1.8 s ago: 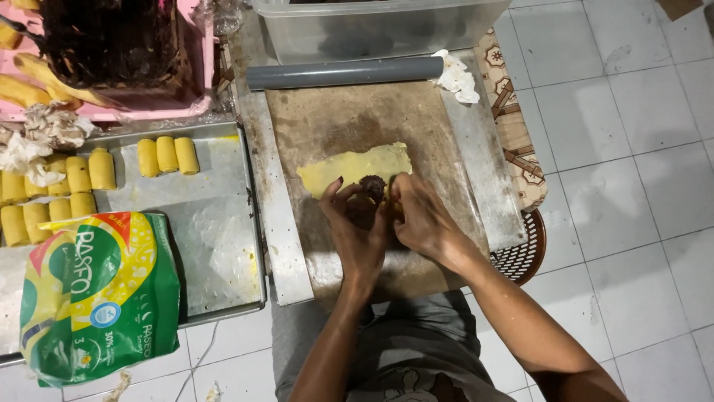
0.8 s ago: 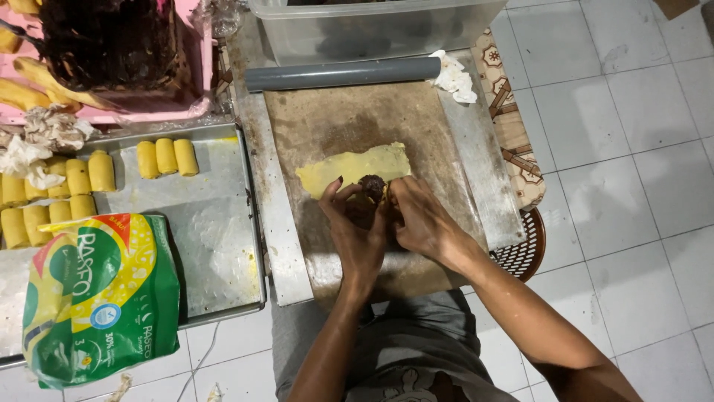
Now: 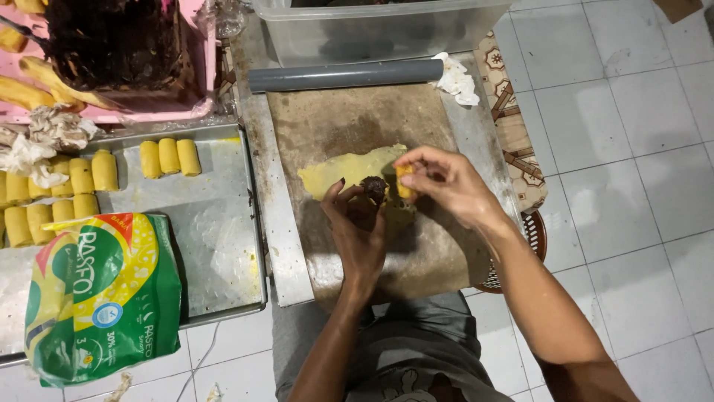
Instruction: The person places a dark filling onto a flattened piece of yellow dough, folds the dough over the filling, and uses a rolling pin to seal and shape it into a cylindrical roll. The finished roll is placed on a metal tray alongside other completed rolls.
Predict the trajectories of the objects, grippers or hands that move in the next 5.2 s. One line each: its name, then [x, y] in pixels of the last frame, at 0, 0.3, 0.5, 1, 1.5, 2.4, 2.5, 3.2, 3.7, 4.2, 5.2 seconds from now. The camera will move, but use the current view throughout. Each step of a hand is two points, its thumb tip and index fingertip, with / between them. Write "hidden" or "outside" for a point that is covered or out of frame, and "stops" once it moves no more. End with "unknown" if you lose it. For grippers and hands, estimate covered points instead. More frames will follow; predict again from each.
flattened yellow dough: [357, 173] [357, 173] [357, 173] [357, 173] [357, 173] [357, 173] [357, 173] [357, 173] [357, 173] [357, 173] [336, 186]
banana piece: [405, 181] [389, 183] [380, 188] [376, 190] [376, 186] [372, 193] stops
dark chocolate filling: [374, 188] [371, 188] [366, 189] [364, 190] [366, 185] [362, 192] [362, 192] [360, 188] [360, 191] [357, 192] hidden
left hand: [383, 208]/[342, 182] [384, 208]/[344, 183] [384, 208]/[346, 182] [382, 212]/[357, 186] [370, 201]/[372, 191] [378, 201]/[344, 193] [376, 200]/[343, 192] [377, 203]/[337, 193] [375, 202]/[331, 192] [372, 204]/[329, 192] [375, 200]/[344, 195]
right hand: [400, 186]/[396, 167] [376, 178]/[376, 162] [370, 182]/[373, 167] [367, 189]/[370, 162] [373, 191]/[376, 158] [374, 194]/[381, 150] [374, 194]/[381, 151] [376, 192]/[374, 153] [377, 190]/[376, 151] [371, 193]/[370, 156] [319, 172]/[303, 181]

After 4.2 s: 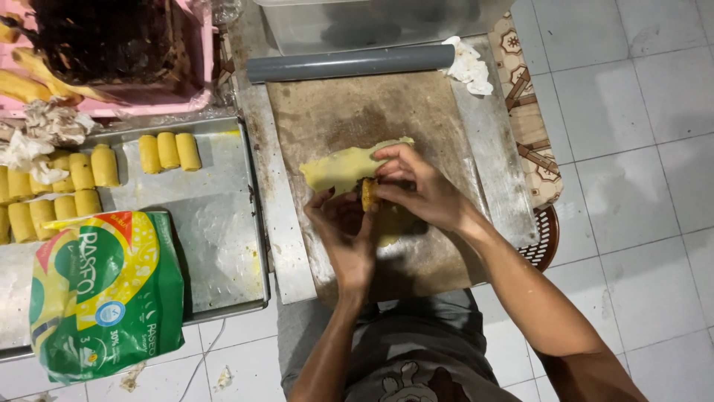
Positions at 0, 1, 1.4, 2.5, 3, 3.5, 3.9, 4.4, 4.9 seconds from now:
flattened yellow dough: [351, 172] [343, 182] [343, 188] [393, 198] stops
left hand: [375, 204]/[331, 190] [378, 199]/[346, 193] [378, 200]/[347, 194] [382, 202]/[353, 200] [384, 205]/[351, 201] [382, 209]/[358, 199] [378, 216]/[358, 203] [356, 215]/[352, 215] [364, 213]/[373, 220]
right hand: [374, 191]/[374, 152] [321, 166]/[304, 176] [330, 169]/[305, 177] [334, 176]/[322, 183] [353, 174]/[352, 182] [382, 177]/[336, 178] [389, 187]/[345, 180] [389, 189]/[354, 183] [383, 190]/[351, 173]

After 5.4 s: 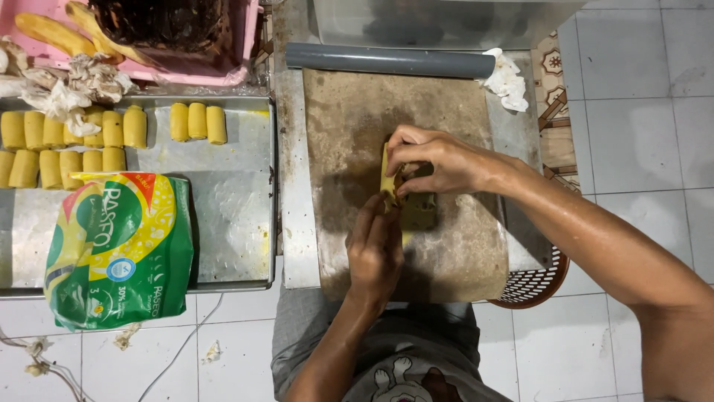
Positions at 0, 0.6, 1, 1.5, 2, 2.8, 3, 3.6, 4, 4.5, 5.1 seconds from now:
flattened yellow dough: [409, 203] [411, 202] [410, 202] [412, 201] [407, 193] [410, 178] [410, 179] [411, 193] [410, 194] stops
left hand: [393, 213]/[397, 214] [392, 209]/[395, 179] [396, 207]/[393, 182] [391, 197]/[396, 184] [393, 199]/[396, 183] [394, 203]/[395, 185] [399, 202]/[398, 183] [395, 205]/[396, 187] [384, 200]/[393, 177] [386, 197]/[397, 180] [392, 191]/[413, 169]
right hand: [397, 192]/[387, 177] [401, 190]/[390, 179] [402, 189]/[391, 182] [410, 171]/[390, 172] [414, 197]/[416, 181] [406, 209]/[411, 181] [406, 209]/[408, 182] [439, 164]/[438, 148] [428, 154]/[435, 145] [430, 160]/[435, 157] [419, 150]/[418, 149]

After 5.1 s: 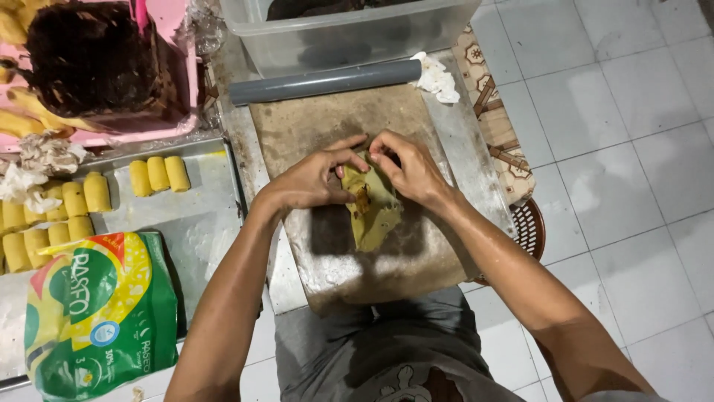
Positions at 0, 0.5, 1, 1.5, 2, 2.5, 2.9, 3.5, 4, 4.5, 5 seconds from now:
left hand: [354, 196]/[368, 172] [354, 195]/[373, 165] [356, 195]/[373, 158] [357, 197]/[373, 158] [358, 195]/[370, 160] [359, 196]/[368, 160] [361, 197]/[366, 161] stops
right hand: [372, 155]/[370, 154] [375, 169]/[382, 140] [387, 190]/[390, 186] [379, 200]/[387, 193] [382, 198]/[385, 192] [384, 199]/[381, 196] [399, 204]/[389, 191] [399, 224]/[400, 212] [386, 202]/[389, 194] [387, 203]/[387, 197] [382, 187]/[380, 184]

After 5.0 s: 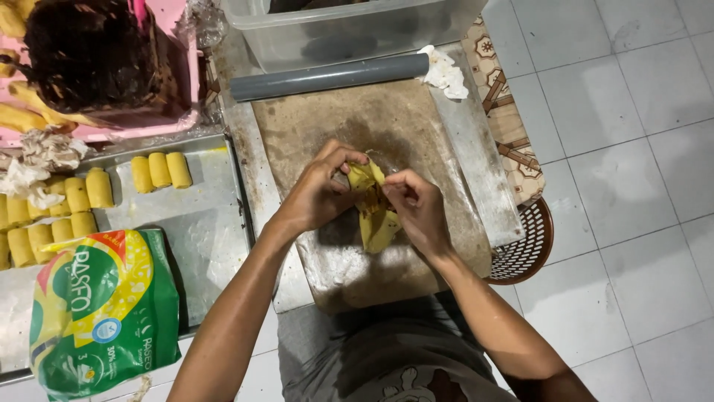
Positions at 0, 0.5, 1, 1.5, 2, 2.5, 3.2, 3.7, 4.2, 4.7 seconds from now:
flattened yellow dough: [374, 203] [369, 205] [365, 201] [375, 213] [376, 217] [377, 217] [376, 218] stops
left hand: [363, 197]/[366, 164] [364, 199]/[369, 152] [360, 196]/[362, 181] [360, 199]/[377, 186] [362, 215]/[377, 196] [366, 218]/[371, 210] [368, 217]/[372, 212] [365, 216]/[373, 211] [358, 215]/[366, 191] [360, 227]/[366, 188]
right hand: [386, 188]/[384, 184] [385, 196]/[382, 190] [372, 225]/[373, 197] [391, 217]/[393, 199] [389, 209]/[388, 204] [388, 210]/[393, 205] [395, 223]/[397, 220] [371, 232]/[374, 231] [394, 232]/[386, 227] [387, 232]/[380, 232]

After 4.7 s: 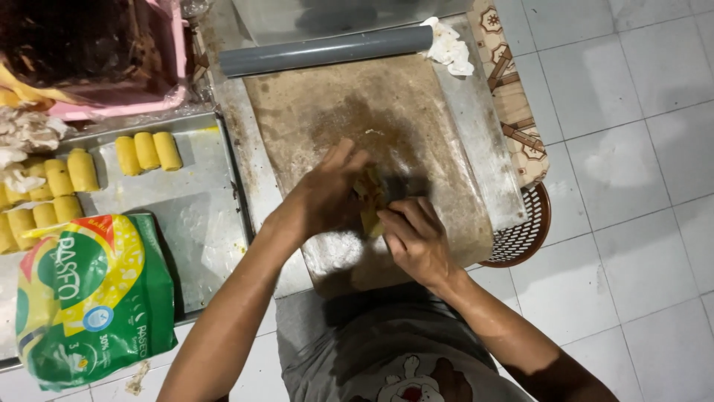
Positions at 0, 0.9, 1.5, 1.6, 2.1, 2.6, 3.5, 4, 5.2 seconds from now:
flattened yellow dough: [370, 201] [366, 195] [366, 193] [367, 192] [365, 190] [365, 192] [362, 185] [365, 188] [365, 194]
gray pipe rolling pin: [326, 50] [337, 55] [408, 204] [403, 204] [396, 201] [399, 214] [393, 194] [367, 144] [358, 127]
left hand: [359, 212]/[365, 172] [373, 214]/[362, 171] [359, 206]/[363, 171] [358, 207]/[365, 173] [360, 207]/[365, 180] [354, 207]/[363, 172] [340, 144]/[354, 135] [380, 207]/[349, 127] [368, 216]/[364, 148]
right hand: [388, 218]/[381, 217] [362, 74]/[356, 40] [425, 216]/[408, 191] [418, 215]/[402, 189] [398, 214]/[393, 186] [416, 224]/[400, 208] [413, 202]/[398, 178] [388, 152]/[366, 133] [359, 123]/[345, 84]

